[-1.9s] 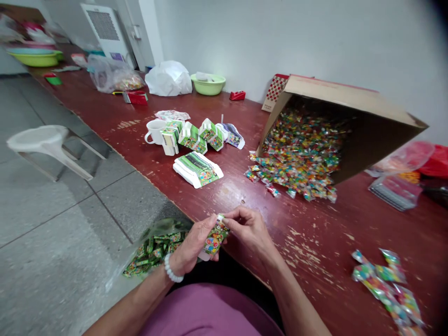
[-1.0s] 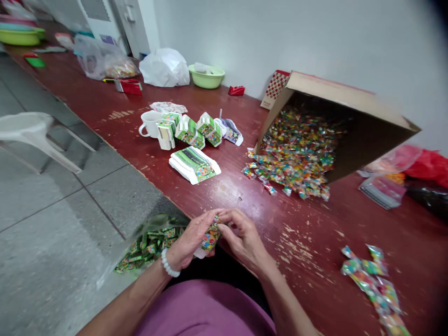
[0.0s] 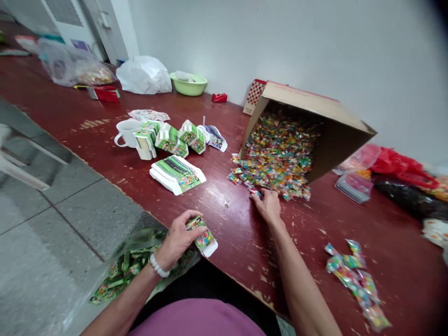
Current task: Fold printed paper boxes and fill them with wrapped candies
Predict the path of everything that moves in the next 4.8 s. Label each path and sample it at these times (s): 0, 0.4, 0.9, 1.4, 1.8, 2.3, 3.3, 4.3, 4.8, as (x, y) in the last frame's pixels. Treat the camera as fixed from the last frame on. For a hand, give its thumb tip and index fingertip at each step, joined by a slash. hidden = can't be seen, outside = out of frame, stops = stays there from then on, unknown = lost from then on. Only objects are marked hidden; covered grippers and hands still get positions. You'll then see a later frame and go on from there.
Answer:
green printed paper box: (202, 236) (200, 240) (202, 245) (204, 260) (205, 261) (206, 260) (208, 253) (206, 255) (209, 261)
red and blue candy packet: (255, 193) (254, 202) (234, 231) (224, 242) (222, 244) (224, 244) (216, 242) hidden hidden
left hand: (208, 227)/(202, 218) (201, 242)/(199, 224) (209, 251)/(206, 240) (217, 271)/(218, 244) (218, 271)/(218, 245) (218, 271)/(219, 246) (217, 264)/(221, 246) (217, 269)/(219, 247) (214, 239)/(223, 238)
right hand: (254, 193)/(258, 189) (249, 203)/(252, 200) (235, 230)/(235, 222) (232, 234)/(228, 227) (230, 236)/(227, 228) (231, 234)/(228, 228) (221, 232)/(222, 230) (221, 248)/(216, 249) (226, 249)/(225, 241)

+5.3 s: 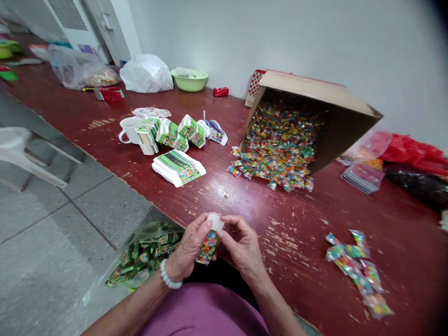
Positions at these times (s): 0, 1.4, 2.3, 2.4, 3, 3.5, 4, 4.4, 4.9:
green printed paper box: (209, 243) (196, 239) hidden hidden hidden hidden hidden hidden hidden
green printed paper box: (182, 167) (182, 167) (182, 167) (182, 167) (184, 166) (182, 170) (201, 238) (207, 240) (210, 237)
left hand: (214, 221)/(220, 220) (201, 213)/(207, 212) (173, 183)/(171, 175) (185, 179)/(180, 168) (190, 179)/(185, 173) (190, 178)/(186, 175) (204, 242)/(222, 242) (208, 260)/(230, 243) (214, 243)/(220, 258)
right hand: (220, 231)/(219, 228) (189, 257)/(198, 216) (207, 224)/(206, 216) (208, 224)/(206, 216) (209, 223)/(205, 218) (210, 220)/(208, 214) (218, 213)/(213, 213) (210, 232)/(210, 208) (219, 235)/(216, 225)

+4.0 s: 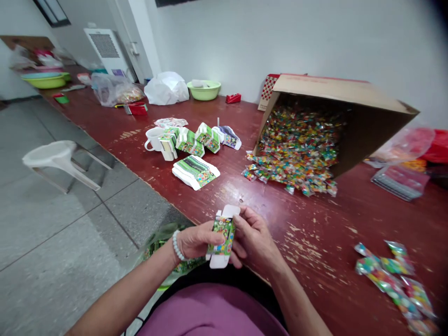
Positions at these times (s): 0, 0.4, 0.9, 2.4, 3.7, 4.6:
left hand: (225, 240)/(240, 243) (230, 257)/(249, 244) (234, 242)/(239, 258) (240, 235)/(238, 240) (226, 215)/(239, 220) (228, 218)/(238, 216)
right hand: (236, 215)/(231, 214) (229, 232)/(228, 209) (237, 236)/(234, 225) unknown

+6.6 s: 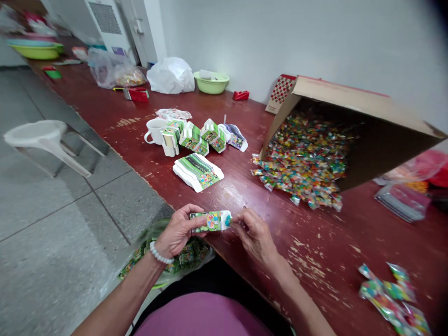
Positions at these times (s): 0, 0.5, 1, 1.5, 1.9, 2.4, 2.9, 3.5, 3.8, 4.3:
green printed paper box: (209, 222) (222, 252) (222, 245) (221, 254) (222, 258) (221, 258) (212, 253) hidden hidden hidden
green printed paper box: (201, 171) (201, 171) (201, 171) (201, 171) (201, 171) (201, 171) (201, 171) (201, 171) (204, 170) (229, 243)
left hand: (209, 219)/(201, 213) (230, 256)/(234, 245) (224, 217)/(236, 229) (228, 228)/(232, 231) (231, 229)/(239, 234) (230, 230)/(240, 229) (218, 225)/(225, 228) (202, 189)/(198, 179) (208, 181)/(201, 176) (232, 253)/(233, 246)
right hand: (235, 224)/(233, 227) (236, 226)/(233, 213) (242, 233)/(241, 229) unknown

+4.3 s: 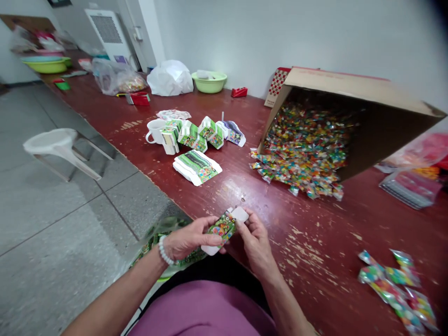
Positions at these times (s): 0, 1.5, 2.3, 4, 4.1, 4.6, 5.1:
green printed paper box: (223, 229) (226, 247) (225, 244) (219, 252) (219, 251) (222, 250) (218, 247)
left hand: (225, 237)/(227, 233) (235, 270)/(240, 262) (237, 272)/(235, 259) (224, 220)/(237, 226) (222, 218)/(237, 225) (226, 221)/(244, 232) (223, 219)/(236, 222)
right hand: (238, 219)/(236, 209) (243, 249)/(236, 245) (232, 251)/(233, 248) (234, 233)/(230, 234) (234, 234)/(230, 239) (232, 227)/(232, 233) (230, 235)/(227, 240)

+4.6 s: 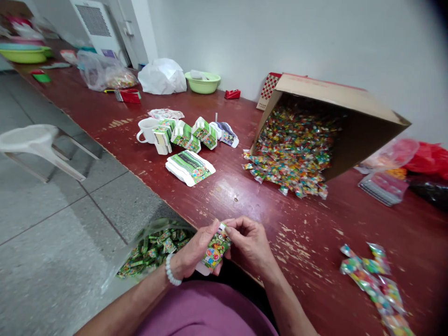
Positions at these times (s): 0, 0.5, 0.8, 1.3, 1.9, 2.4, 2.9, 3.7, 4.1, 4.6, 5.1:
green printed paper box: (216, 249) (212, 247) (216, 228) (199, 225) (208, 220) (210, 217) (210, 217) (200, 221) (202, 221) (204, 223) (226, 241)
green and yellow candy packet: hidden hidden hidden (261, 180) (252, 203) (255, 215) (252, 217) (249, 220) (251, 220) (252, 223) (251, 231)
left hand: (220, 221)/(237, 231) (217, 219)/(230, 222) (225, 216)/(224, 209) (206, 214)/(204, 205) (209, 221)/(209, 211) (210, 216)/(210, 209) (210, 223)/(211, 209) (203, 226)/(206, 217) (206, 226)/(208, 217) (208, 228)/(211, 219) (232, 250)/(233, 238)
right hand: (225, 227)/(226, 232) (224, 234)/(220, 240) (245, 199)/(241, 198) (260, 183)/(258, 177) (259, 204)/(258, 200) (262, 214)/(260, 210) (260, 219)/(259, 213) (255, 224)/(257, 217) (260, 224)/(258, 217) (262, 227)/(260, 220) (259, 229)/(258, 221)

